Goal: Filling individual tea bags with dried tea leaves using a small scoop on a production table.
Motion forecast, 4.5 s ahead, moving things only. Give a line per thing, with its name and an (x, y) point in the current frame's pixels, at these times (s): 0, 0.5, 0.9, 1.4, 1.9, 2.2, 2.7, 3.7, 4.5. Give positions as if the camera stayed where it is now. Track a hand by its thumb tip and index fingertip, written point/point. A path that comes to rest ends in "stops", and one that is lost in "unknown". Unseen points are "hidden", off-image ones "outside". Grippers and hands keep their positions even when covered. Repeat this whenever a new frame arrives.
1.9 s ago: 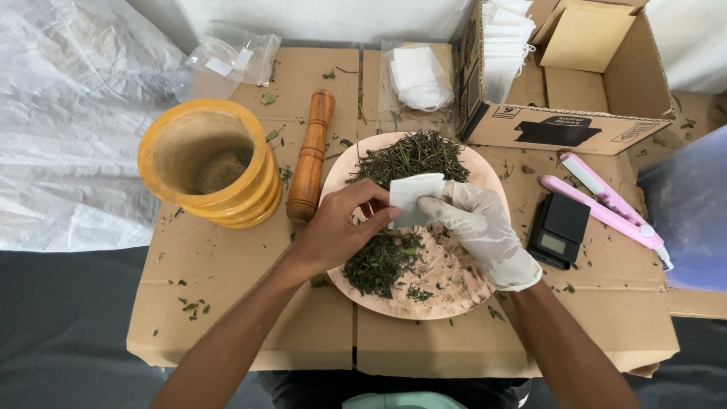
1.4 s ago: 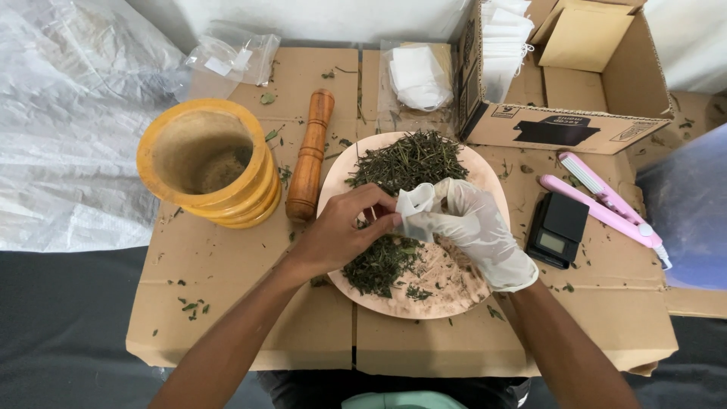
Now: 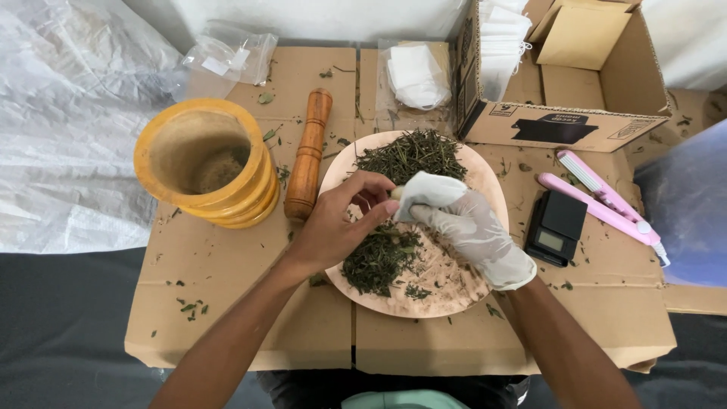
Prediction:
filled white tea bag: (427, 195) (422, 198) (415, 204) (406, 196) (404, 195) (416, 205) (413, 193) (458, 181) (563, 202)
left hand: (396, 207)/(393, 189) (399, 211)/(394, 193) (398, 215)/(394, 206) (392, 205)/(384, 209) (389, 205)/(381, 209) (395, 213)/(394, 208) (395, 208)/(384, 202) (395, 204)/(398, 195) (398, 210)/(403, 187)
right hand: (399, 214)/(402, 195) (404, 225)/(407, 206) (419, 228)/(419, 199) (571, 235)/(543, 207) (573, 242)/(551, 221) (553, 216)/(527, 178) (400, 226)/(398, 206) (448, 176)/(455, 170) (597, 195)/(634, 185)

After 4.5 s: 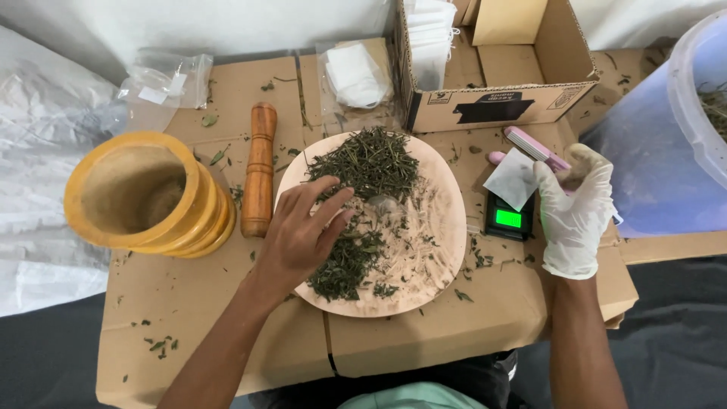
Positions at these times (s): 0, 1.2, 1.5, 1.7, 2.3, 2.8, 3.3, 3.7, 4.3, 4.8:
filled white tea bag: (512, 178) (519, 176) (520, 150) (498, 107) (442, 35) (440, 61) (437, 69) (435, 67) (429, 66) (429, 66)
left hand: (349, 214)/(349, 191) (346, 211)/(346, 193) (345, 210)/(345, 190) (358, 207)/(365, 186) (435, 51)/(435, 15) (426, 45)/(439, 29) (413, 46)/(430, 46) (432, 61)/(432, 32) (377, 22)/(398, 4) (372, 49)/(378, 38)
right hand: (542, 167)/(573, 152) (544, 169)/(571, 151) (544, 148)/(544, 145) (528, 90)/(512, 92) (456, 32)/(457, 38) (440, 88)/(457, 71) (443, 92)/(463, 92) (455, 91)/(465, 91) (465, 35)/(446, 12) (471, 32)/outside

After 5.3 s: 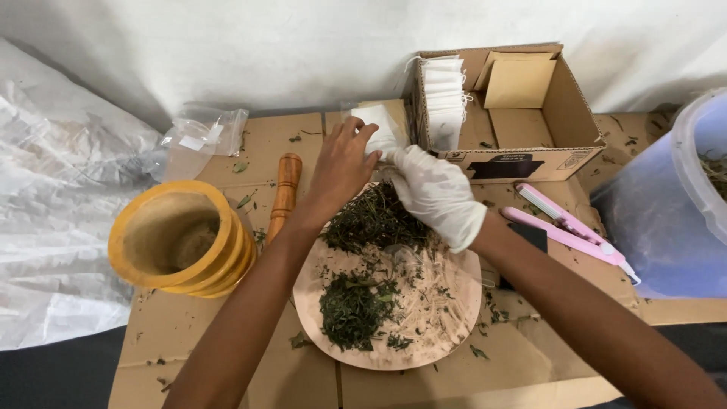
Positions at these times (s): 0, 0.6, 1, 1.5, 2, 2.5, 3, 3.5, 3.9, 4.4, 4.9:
empty white tea bag: hidden (376, 143) (373, 142) (374, 140) (378, 139) (395, 153) (389, 210) (392, 212) (392, 217) (385, 213) (380, 212)
left hand: (377, 154)/(377, 133) (365, 142)/(370, 135) (361, 129)/(366, 128) (363, 128)/(369, 125) (367, 165)/(388, 120) (397, 184)/(397, 116) (372, 224)/(375, 215) (375, 232)/(372, 230) (391, 245)/(390, 238) (387, 248)/(393, 235) (392, 245)/(391, 240)
right hand: (393, 174)/(388, 164) (373, 155)/(380, 153) (373, 152)/(382, 150) (373, 153)/(381, 152) (375, 148)/(387, 150) (417, 154)/(412, 154) (406, 199)/(413, 190) (431, 222)/(424, 233) (391, 240)/(394, 234) (384, 238)/(385, 229) (378, 230)/(377, 218)

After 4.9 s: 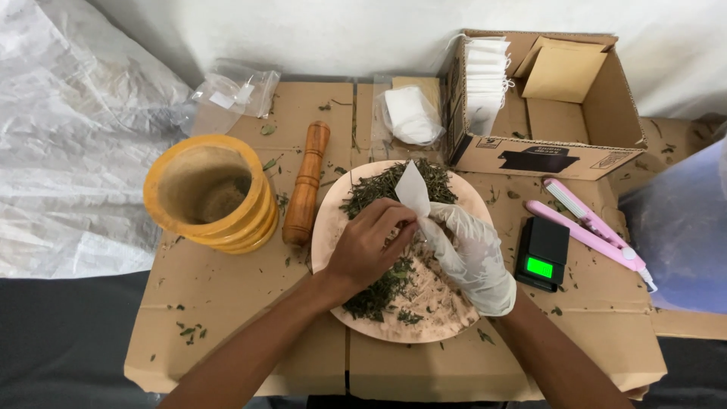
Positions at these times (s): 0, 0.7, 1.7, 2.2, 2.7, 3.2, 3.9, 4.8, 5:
left hand: (419, 224)/(419, 220) (415, 221)/(416, 218) (411, 220)/(411, 219) (417, 224)/(409, 218) (416, 227)/(415, 216) (413, 224)/(412, 212) (417, 227)/(417, 215) (406, 218)/(406, 218) (401, 214)/(403, 213)
right hand: (409, 207)/(410, 195) (417, 197)/(415, 192) (425, 198)/(427, 178) (436, 215)/(422, 204) (406, 233)/(408, 213) (412, 223)/(409, 214) (399, 221)/(395, 215) (419, 218)/(419, 211) (414, 220)/(415, 213)

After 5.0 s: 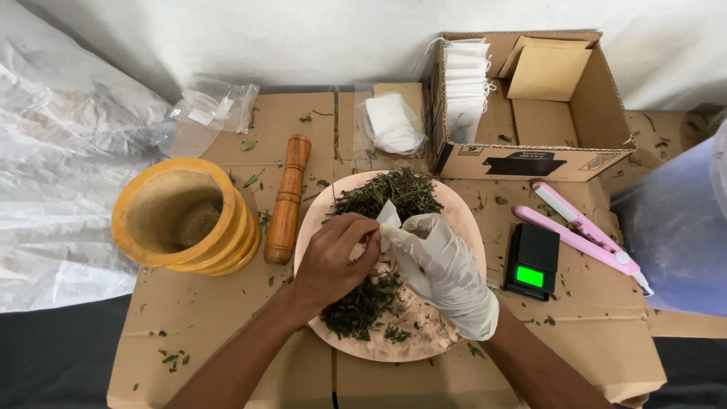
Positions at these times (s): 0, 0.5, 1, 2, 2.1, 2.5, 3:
empty white tea bag: (389, 218) (383, 227) (390, 234) (390, 238) (393, 242) (397, 253) (398, 255)
left hand: (379, 231)/(381, 229) (374, 223)/(379, 226) (380, 222)/(391, 223) (379, 230)/(393, 226) (382, 233)/(396, 230) (390, 248)/(403, 242) (390, 254)/(405, 243)
right hand: (393, 236)/(394, 229) (392, 255)/(382, 226) (397, 246)/(397, 224) (385, 253)/(385, 229) (384, 254)/(382, 227) (393, 268)/(390, 254) (392, 268)/(388, 260)

